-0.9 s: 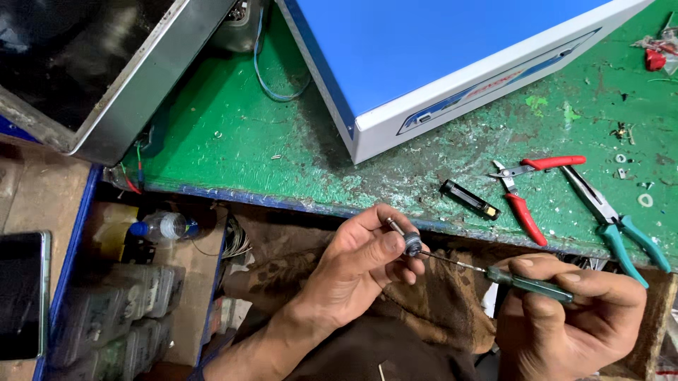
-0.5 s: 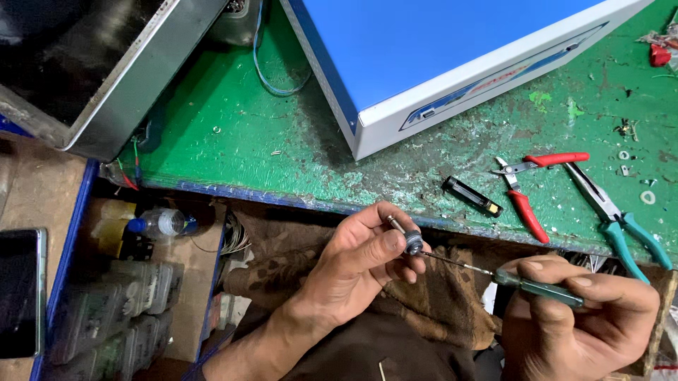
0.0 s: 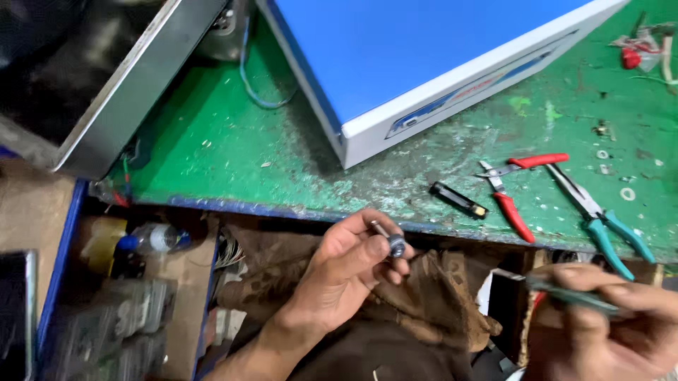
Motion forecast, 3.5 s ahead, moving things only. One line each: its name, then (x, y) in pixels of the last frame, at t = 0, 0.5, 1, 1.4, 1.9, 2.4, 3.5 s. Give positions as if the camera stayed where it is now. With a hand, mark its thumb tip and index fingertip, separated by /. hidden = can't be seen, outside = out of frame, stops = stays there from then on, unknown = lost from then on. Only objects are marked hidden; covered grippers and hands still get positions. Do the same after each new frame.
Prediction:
green-handled screwdriver: (551, 289) outside outside outside hidden hidden hidden
small round dark component with metal shaft: (393, 243) (388, 256) (354, 248) (376, 249) (338, 222) (347, 220) (394, 236)
black lighter with yellow tip: (459, 200) (459, 200) (459, 200) (459, 200) (459, 200) (452, 200) (426, 259)
left hand: (387, 244)/(391, 234) (383, 269)/(393, 238) (353, 260)/(360, 233) (375, 258)/(379, 235) (337, 234)/(342, 208) (344, 229)/(352, 207) (384, 243)/(404, 231)
right hand: (587, 288)/(620, 295) outside outside outside (497, 255)/(510, 232) (452, 218)/(464, 192) (432, 277)/(422, 247)

